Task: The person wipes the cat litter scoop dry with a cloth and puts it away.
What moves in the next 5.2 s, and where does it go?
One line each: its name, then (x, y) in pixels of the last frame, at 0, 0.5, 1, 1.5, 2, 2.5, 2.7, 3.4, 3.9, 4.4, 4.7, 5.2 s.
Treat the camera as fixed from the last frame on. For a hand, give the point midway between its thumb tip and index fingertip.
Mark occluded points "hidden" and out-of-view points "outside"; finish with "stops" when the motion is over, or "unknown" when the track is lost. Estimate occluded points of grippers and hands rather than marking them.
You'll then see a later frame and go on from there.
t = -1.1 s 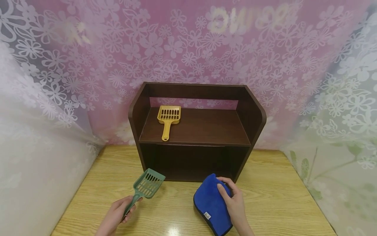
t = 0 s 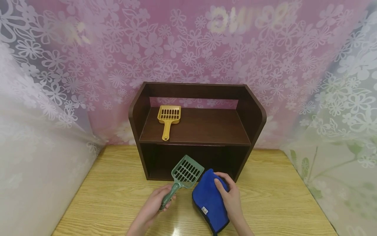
green plastic litter scoop: (184, 176) (192, 178) (190, 173) (189, 171) (193, 179) (196, 183) (199, 185) (201, 186) (198, 185) (195, 187) (197, 188) (197, 191)
folded blue cloth: (211, 201) (212, 198) (201, 205) (201, 208) (211, 201) (212, 201) (213, 202) (213, 204) (216, 200) (225, 191) (216, 181) (220, 181)
left hand: (179, 189) (185, 191) (188, 185) (188, 184) (190, 190) (191, 194) (193, 195) (193, 197) (189, 196) (187, 196) (191, 195) (194, 197)
right hand: (219, 176) (221, 173) (209, 180) (204, 185) (219, 175) (222, 173) (221, 174) (222, 174) (226, 173) (226, 167) (206, 180) (200, 185)

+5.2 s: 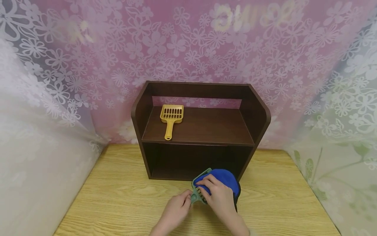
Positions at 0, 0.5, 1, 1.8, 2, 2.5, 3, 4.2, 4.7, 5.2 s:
green plastic litter scoop: (199, 191) (202, 190) (196, 190) (194, 185) (195, 185) (196, 181) (197, 181) (207, 190) (207, 190) (202, 200)
folded blue cloth: (223, 182) (219, 182) (219, 181) (217, 181) (217, 181) (221, 172) (214, 179) (217, 206) (219, 207) (230, 201)
left hand: (197, 197) (197, 196) (194, 195) (191, 192) (191, 192) (189, 190) (192, 190) (195, 198) (194, 197) (191, 201)
right hand: (202, 186) (212, 177) (200, 190) (203, 195) (205, 194) (215, 181) (210, 187) (228, 170) (228, 174) (225, 178)

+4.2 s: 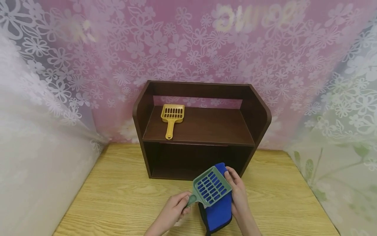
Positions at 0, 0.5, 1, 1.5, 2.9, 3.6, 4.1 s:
green plastic litter scoop: (207, 189) (207, 189) (203, 199) (214, 209) (214, 207) (205, 191) (204, 193)
folded blue cloth: (217, 206) (219, 207) (230, 201) (219, 205) (212, 206) (215, 210) (222, 204)
left hand: (196, 197) (194, 196) (191, 200) (200, 206) (200, 203) (192, 194) (191, 196)
right hand: (228, 170) (229, 173) (225, 178) (216, 188) (215, 186) (223, 179) (226, 175)

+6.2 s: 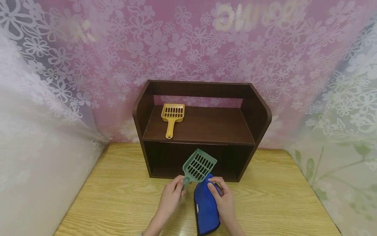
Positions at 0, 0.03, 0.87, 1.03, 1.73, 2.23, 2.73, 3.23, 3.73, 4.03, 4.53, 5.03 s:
green plastic litter scoop: (197, 170) (197, 170) (197, 169) (199, 172) (202, 174) (206, 167) (200, 142) (198, 122) (199, 114) stops
folded blue cloth: (206, 206) (206, 206) (206, 207) (211, 205) (226, 199) (229, 201) (228, 203) stops
left hand: (191, 181) (191, 180) (191, 180) (193, 183) (192, 187) (194, 178) (191, 157) (193, 134) (203, 124) stops
right hand: (212, 181) (212, 181) (214, 182) (219, 178) (237, 175) (241, 177) (238, 179) (240, 180) (239, 181) stops

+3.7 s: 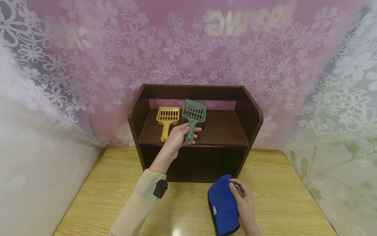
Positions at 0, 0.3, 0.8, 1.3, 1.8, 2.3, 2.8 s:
folded blue cloth: (223, 205) (224, 206) (223, 206) (224, 206) (224, 206) (225, 208) (240, 211)
left hand: (197, 126) (199, 126) (198, 125) (198, 125) (196, 128) (189, 139) (182, 161)
right hand: (234, 181) (234, 181) (233, 182) (234, 183) (233, 183) (240, 184) (256, 192)

